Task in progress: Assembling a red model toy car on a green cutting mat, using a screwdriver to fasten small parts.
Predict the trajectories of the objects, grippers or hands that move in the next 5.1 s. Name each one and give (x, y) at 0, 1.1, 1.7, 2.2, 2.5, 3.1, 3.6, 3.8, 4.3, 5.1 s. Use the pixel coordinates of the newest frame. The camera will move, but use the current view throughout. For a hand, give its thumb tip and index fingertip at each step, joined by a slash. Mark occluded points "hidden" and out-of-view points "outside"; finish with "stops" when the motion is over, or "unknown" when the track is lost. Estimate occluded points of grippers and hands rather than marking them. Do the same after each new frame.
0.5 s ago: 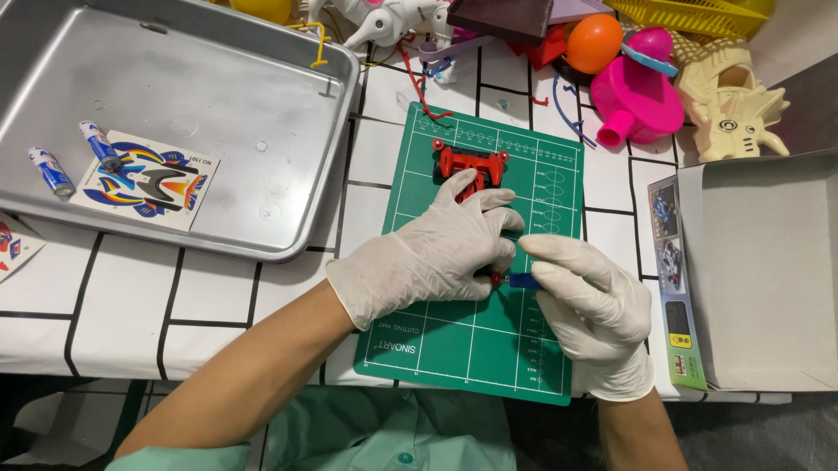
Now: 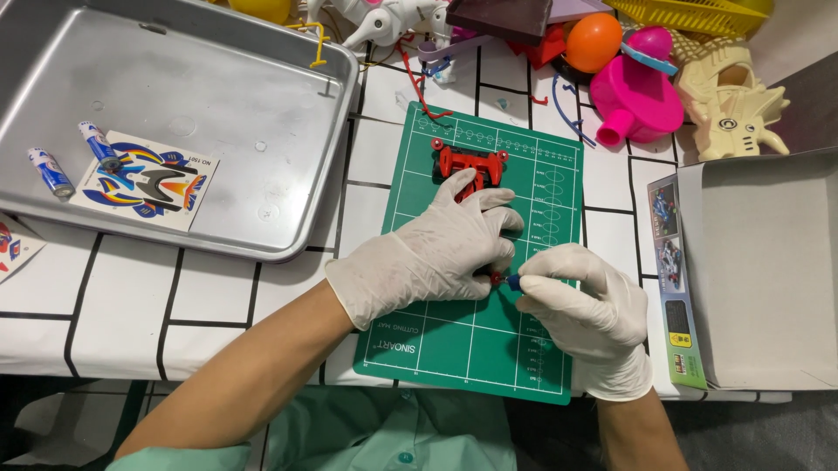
right hand: (510, 287)/(522, 282) (508, 286)/(522, 270) (512, 284)/(516, 274) (504, 302)/(516, 282) (508, 293)/(520, 279) (508, 290)/(518, 276) (515, 282)/(524, 268) (509, 291)/(523, 272) (511, 290)/(524, 276) (503, 288)/(531, 257)

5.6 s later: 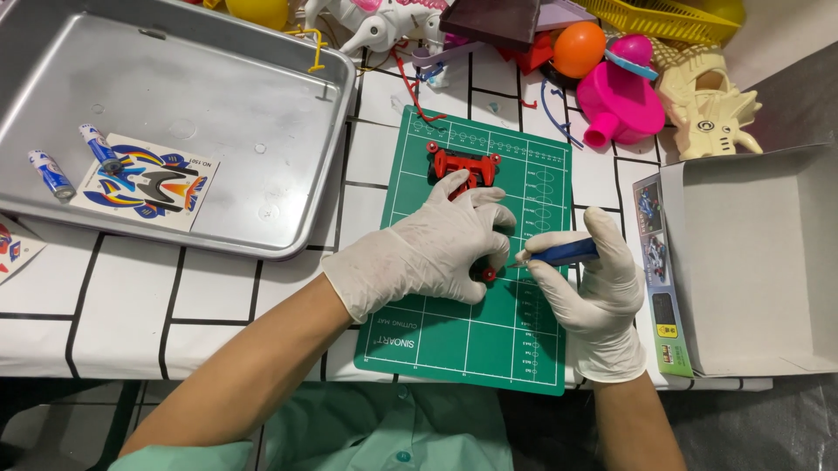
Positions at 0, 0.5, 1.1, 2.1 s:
blue-handled screwdriver: (558, 254) (563, 251) (569, 249) (530, 266)
right hand: (527, 265)/(592, 208) (531, 260)/(596, 205) (536, 257)/(599, 203) (504, 270)/(534, 230)

